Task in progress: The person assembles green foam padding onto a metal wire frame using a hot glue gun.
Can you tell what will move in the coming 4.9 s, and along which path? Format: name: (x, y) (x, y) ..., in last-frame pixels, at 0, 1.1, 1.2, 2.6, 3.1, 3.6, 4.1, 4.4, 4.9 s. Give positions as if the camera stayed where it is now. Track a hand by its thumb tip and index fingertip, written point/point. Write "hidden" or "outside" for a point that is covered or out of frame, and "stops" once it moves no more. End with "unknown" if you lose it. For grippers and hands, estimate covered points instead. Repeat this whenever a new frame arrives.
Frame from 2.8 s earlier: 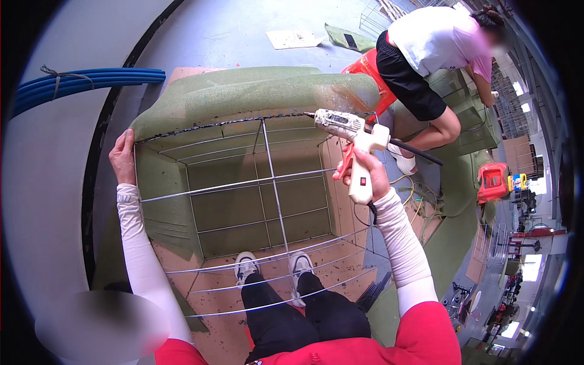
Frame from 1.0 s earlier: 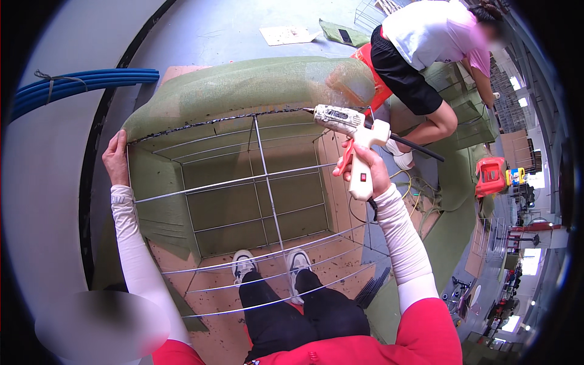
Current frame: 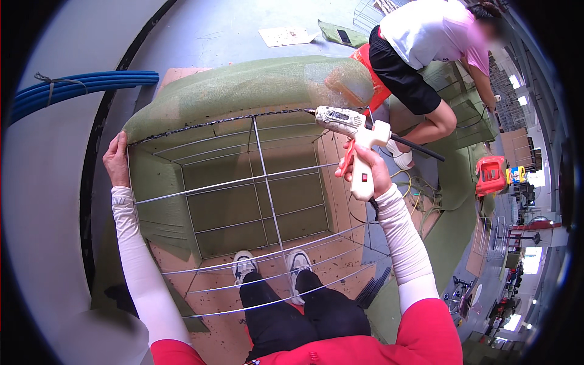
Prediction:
white hot glue gun: (362, 140) (370, 140) (368, 139) (370, 140) (370, 138) (375, 140) stops
right hand: (359, 144)/(345, 146) (366, 145)/(352, 146) (365, 144)/(351, 146) (366, 146)/(353, 147) (365, 143)/(352, 145) (371, 145)/(358, 147) stops

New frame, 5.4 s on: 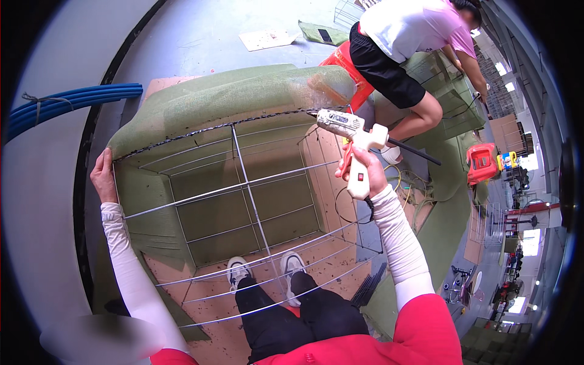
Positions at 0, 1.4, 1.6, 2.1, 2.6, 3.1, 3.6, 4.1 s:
white hot glue gun: (361, 141) (365, 141) (367, 139) (369, 140) stops
right hand: (356, 147)/(345, 149) (360, 146)/(348, 148) (362, 145)/(350, 147) (364, 145)/(353, 147) stops

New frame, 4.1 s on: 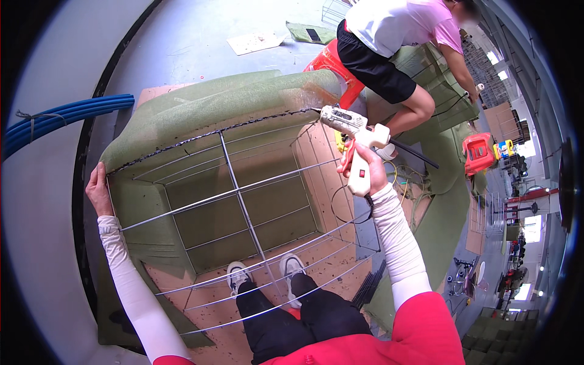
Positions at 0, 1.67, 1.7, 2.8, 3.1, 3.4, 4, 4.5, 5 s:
white hot glue gun: (363, 138) (348, 137) (348, 137) (364, 137) (369, 137) (374, 136) (377, 138) stops
right hand: (358, 142)/(346, 146) (344, 142)/(331, 146) (345, 142)/(332, 145) (359, 142)/(348, 144) (362, 141)/(352, 144) (367, 140)/(357, 144) (371, 140)/(361, 143) stops

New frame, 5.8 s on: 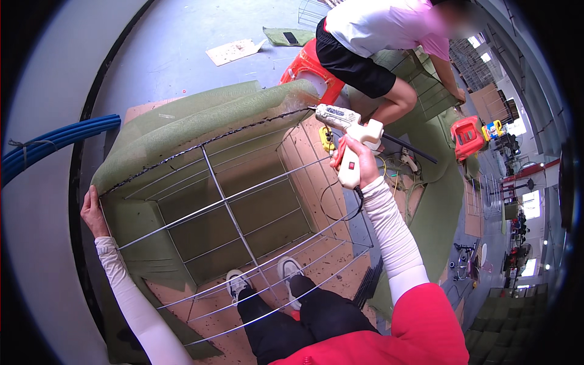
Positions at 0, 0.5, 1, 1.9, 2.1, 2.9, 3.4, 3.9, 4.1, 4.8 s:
white hot glue gun: (357, 133) (353, 135) (336, 141) (309, 143) (314, 142) (419, 202) (332, 132) (336, 128) (351, 128) (352, 128)
green foam padding sheet: (197, 123) (197, 122) (197, 122) (198, 123) (198, 122) (182, 119) (188, 127) stops
right hand: (346, 137)/(338, 143) (342, 140)/(334, 146) (331, 146)/(321, 150) (302, 151)/(296, 156) (305, 152)/(300, 159) (420, 201)/(409, 200) (316, 147)/(311, 146) (322, 142)/(319, 145) (338, 139)/(334, 142) (338, 135)/(331, 139)

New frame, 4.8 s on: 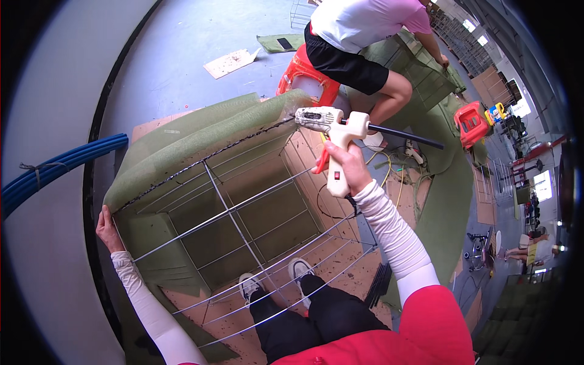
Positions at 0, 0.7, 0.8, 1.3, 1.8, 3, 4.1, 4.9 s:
white hot glue gun: (339, 135) (458, 180) (460, 195) (349, 229) (343, 232) (343, 232) hidden hidden
green foam padding sheet: (194, 140) (185, 133) (182, 133) (172, 135) (210, 111) (204, 127) (252, 220) (250, 239)
left hand: (105, 208)/(108, 203) (94, 209)/(95, 203) (95, 207)/(96, 201) (88, 214)/(88, 206) (180, 164)/(182, 155) (84, 218)/(87, 208) (199, 345)/(195, 330) (224, 319)/(224, 309)
right hand: (330, 142)/(324, 146) (458, 178)/(447, 174) (455, 194)/(446, 192) (348, 230)/(340, 230) (373, 185)/(372, 189) (317, 90)/(308, 85) (374, 248)/(368, 237) (357, 255)/(350, 246)

